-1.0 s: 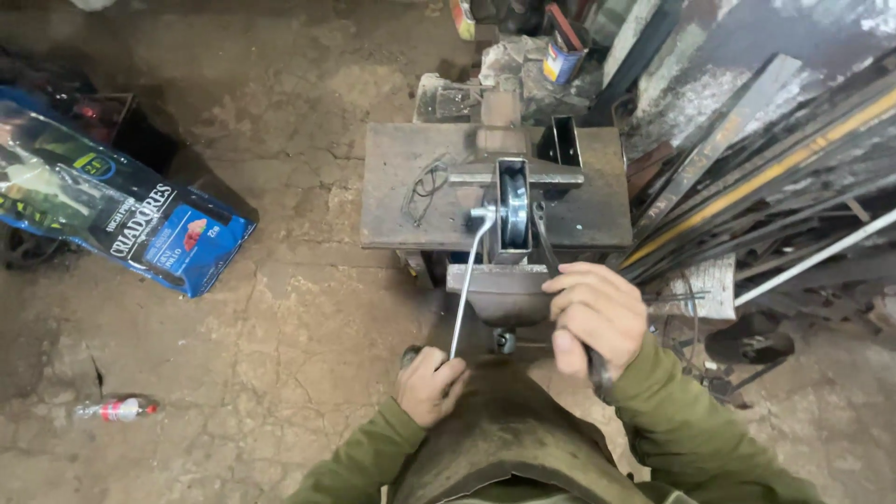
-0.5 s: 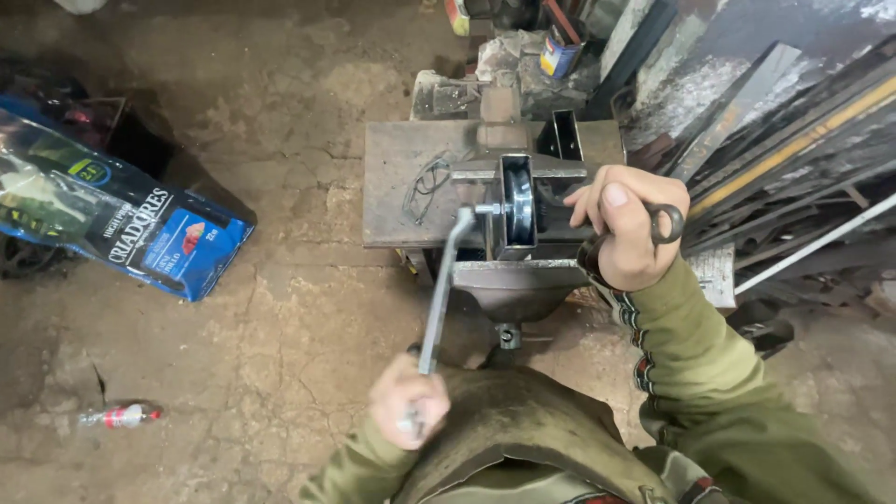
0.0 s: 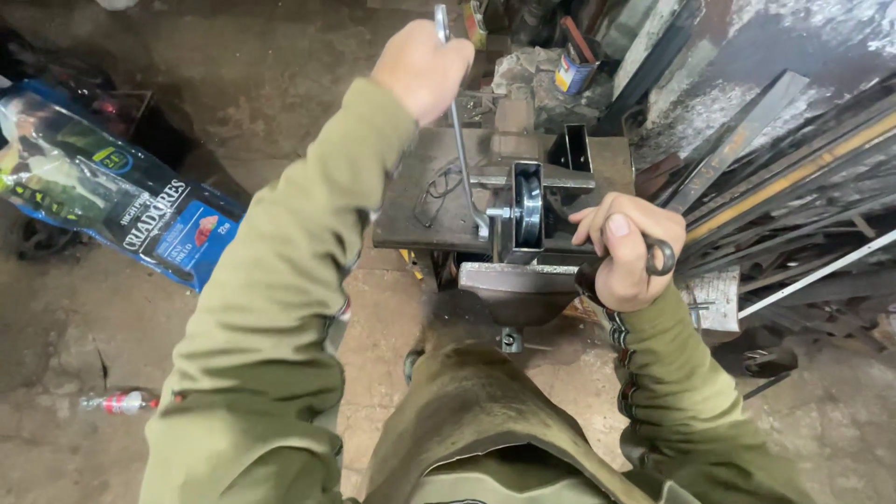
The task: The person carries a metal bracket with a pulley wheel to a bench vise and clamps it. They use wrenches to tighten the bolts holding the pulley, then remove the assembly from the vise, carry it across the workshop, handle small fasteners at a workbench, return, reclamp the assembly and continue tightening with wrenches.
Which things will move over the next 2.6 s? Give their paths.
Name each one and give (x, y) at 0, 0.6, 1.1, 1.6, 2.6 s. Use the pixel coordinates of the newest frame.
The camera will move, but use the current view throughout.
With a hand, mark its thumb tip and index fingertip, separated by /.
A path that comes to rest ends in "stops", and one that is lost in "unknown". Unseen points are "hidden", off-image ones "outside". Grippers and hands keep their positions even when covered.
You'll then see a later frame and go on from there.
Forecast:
silver offset ring wrench: (458, 126) (470, 119) (479, 118) (495, 140) (478, 310)
dark ring wrench: (605, 235) (602, 256) (610, 246) (613, 224) (614, 224)
left hand: (460, 46)/(446, 73) (459, 24)/(466, 41) (488, 10)/(482, 45) (505, 67)/(499, 66) (513, 378)/(477, 380)
right hand: (617, 215)/(601, 246) (615, 248)/(600, 270) (622, 232)/(604, 259) (619, 196)/(599, 229) (627, 193)/(611, 224)

